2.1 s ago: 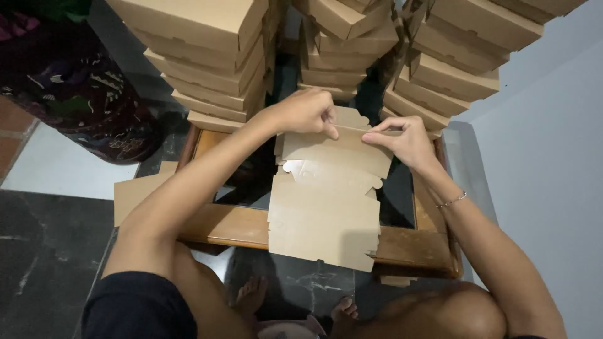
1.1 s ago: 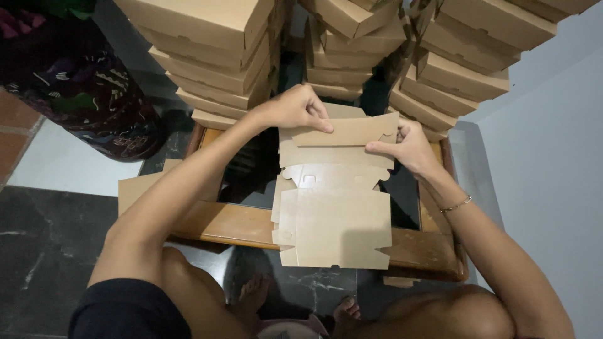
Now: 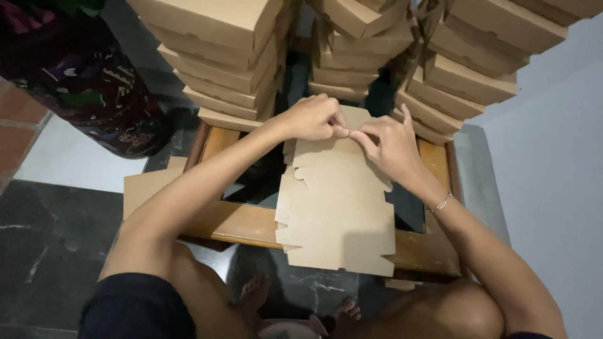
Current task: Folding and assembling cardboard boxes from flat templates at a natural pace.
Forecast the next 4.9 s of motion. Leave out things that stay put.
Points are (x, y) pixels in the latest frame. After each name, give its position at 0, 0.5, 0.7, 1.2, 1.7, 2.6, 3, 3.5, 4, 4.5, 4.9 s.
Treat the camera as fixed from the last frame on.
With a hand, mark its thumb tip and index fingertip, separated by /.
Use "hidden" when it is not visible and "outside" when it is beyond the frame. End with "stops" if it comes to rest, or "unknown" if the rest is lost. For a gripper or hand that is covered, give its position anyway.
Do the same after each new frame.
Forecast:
flat brown cardboard box template: (341, 194) (337, 192) (337, 192) (337, 188) (338, 186) (334, 184) (333, 183) (336, 175) (336, 175) (333, 168) (334, 177)
left hand: (340, 135)/(344, 134) (340, 127)/(337, 125) (339, 127)/(337, 123) (329, 124)/(326, 122) (327, 122)/(325, 117) (324, 114)/(322, 117) (335, 106)/(321, 120) (361, 196)/(364, 156) (365, 207)/(360, 166) (363, 185)/(357, 147) (363, 180)/(353, 150)
right hand: (352, 132)/(358, 140) (346, 134)/(359, 138) (357, 135)/(356, 137) (364, 133)/(366, 133) (363, 134)/(372, 130) (342, 169)/(347, 159) (346, 166)/(347, 140) (365, 155)/(357, 127) (351, 125)/(358, 122) (364, 117)/(369, 111) (369, 136)/(356, 126)

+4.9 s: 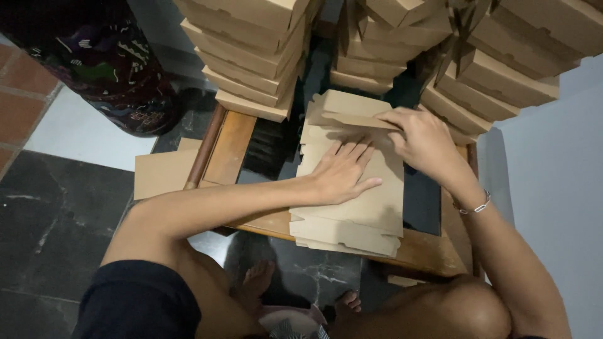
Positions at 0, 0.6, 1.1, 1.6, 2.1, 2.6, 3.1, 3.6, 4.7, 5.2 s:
left hand: (382, 180)/(371, 147) (379, 183)/(369, 155) (379, 184)/(375, 166) (390, 259)/(371, 240) (360, 147)/(363, 121) (355, 140)/(365, 125) (352, 140)/(354, 134) (363, 141)/(364, 135) (337, 127)/(329, 119) (381, 203)/(389, 164)
right hand: (393, 133)/(378, 122) (373, 130)/(369, 129) (360, 162)/(356, 133) (360, 180)/(351, 132) (360, 181)/(357, 145) (356, 191)/(360, 150) (368, 159)/(377, 129) (389, 138)/(395, 137) (384, 137)/(388, 132) (380, 143)/(389, 137)

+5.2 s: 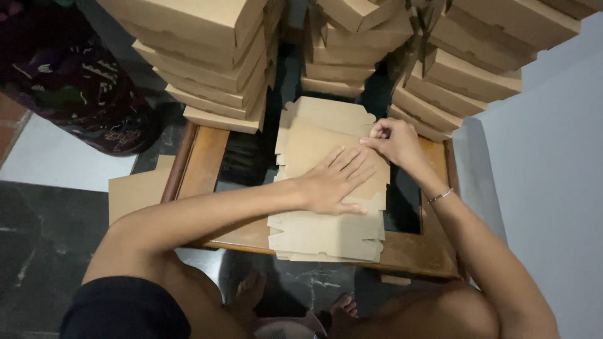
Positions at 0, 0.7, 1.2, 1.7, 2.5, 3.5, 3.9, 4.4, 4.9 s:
left hand: (364, 210)/(372, 169) (363, 213)/(372, 169) (365, 216)/(368, 175) (365, 215)/(369, 171) (359, 205)/(365, 164) (361, 204)/(368, 163) (358, 206)/(362, 168) (353, 203)/(353, 175) (359, 204)/(360, 164)
right hand: (363, 147)/(372, 140) (337, 140)/(346, 135) (313, 132)/(321, 125) (315, 132)/(334, 124) (347, 138)/(370, 132) (368, 148)/(363, 144) (342, 141)/(334, 134) (297, 138)/(299, 126) (338, 142)/(336, 131)

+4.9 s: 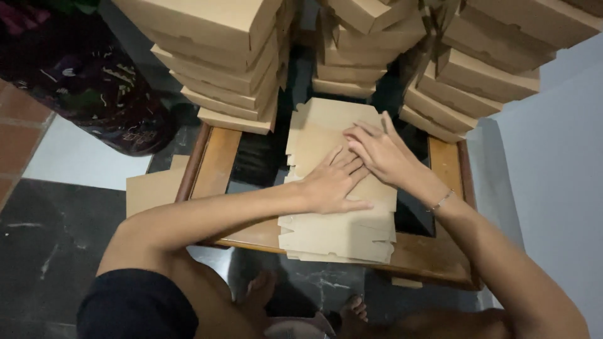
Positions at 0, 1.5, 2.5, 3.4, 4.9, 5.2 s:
left hand: (370, 206)/(371, 165) (368, 159)/(366, 122) (341, 145)/(341, 119) (385, 183)/(379, 138) (344, 160)/(355, 113) (333, 133)/(346, 114)
right hand: (349, 144)/(347, 134) (373, 142)/(371, 119) (390, 149)/(381, 140) (389, 149)/(387, 144) (365, 165)/(366, 124) (374, 143)/(378, 105)

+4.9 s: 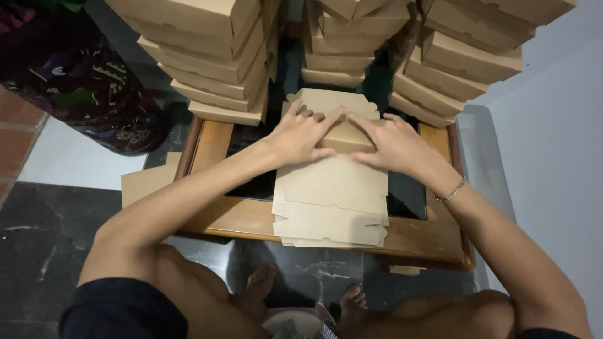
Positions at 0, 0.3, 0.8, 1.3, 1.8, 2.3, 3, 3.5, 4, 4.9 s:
flat brown cardboard box template: (333, 182) (335, 179) (334, 172) (333, 161) (330, 164) (331, 168) (333, 173) (334, 183) stops
left hand: (332, 152)/(341, 106) (321, 126)/(332, 107) (323, 111)/(326, 106) (309, 102)/(313, 93) (306, 107)/(306, 107) (356, 114)/(329, 105) (339, 104)/(335, 117) (333, 131)/(340, 137) (325, 147)/(344, 138) (323, 151)/(342, 137)
right hand: (353, 156)/(352, 116) (360, 134)/(362, 96) (335, 188)/(339, 155) (321, 176)/(334, 135) (315, 173)/(325, 139) (317, 173)/(323, 139) (330, 189)/(336, 157) (321, 191)/(335, 167) (333, 218)/(344, 187) (349, 152)/(355, 128)

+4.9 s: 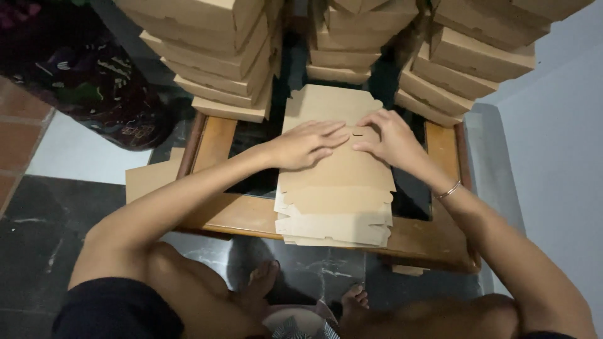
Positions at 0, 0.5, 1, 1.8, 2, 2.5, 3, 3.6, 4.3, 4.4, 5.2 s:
left hand: (328, 150)/(348, 136) (329, 138)/(324, 125) (336, 124)/(331, 114) (326, 117)/(321, 116) (325, 120)/(319, 121) (318, 124)/(318, 124) (361, 187)/(366, 149) (359, 202)/(366, 151) stops
right hand: (354, 151)/(361, 126) (365, 146)/(371, 126) (378, 121)/(375, 121) (372, 125)/(367, 123) (367, 130)/(364, 126) (366, 134)/(367, 126) (367, 139)/(370, 128) (361, 136)/(367, 127) (339, 132)/(343, 126) (336, 131)/(340, 126) (327, 132)/(335, 127)

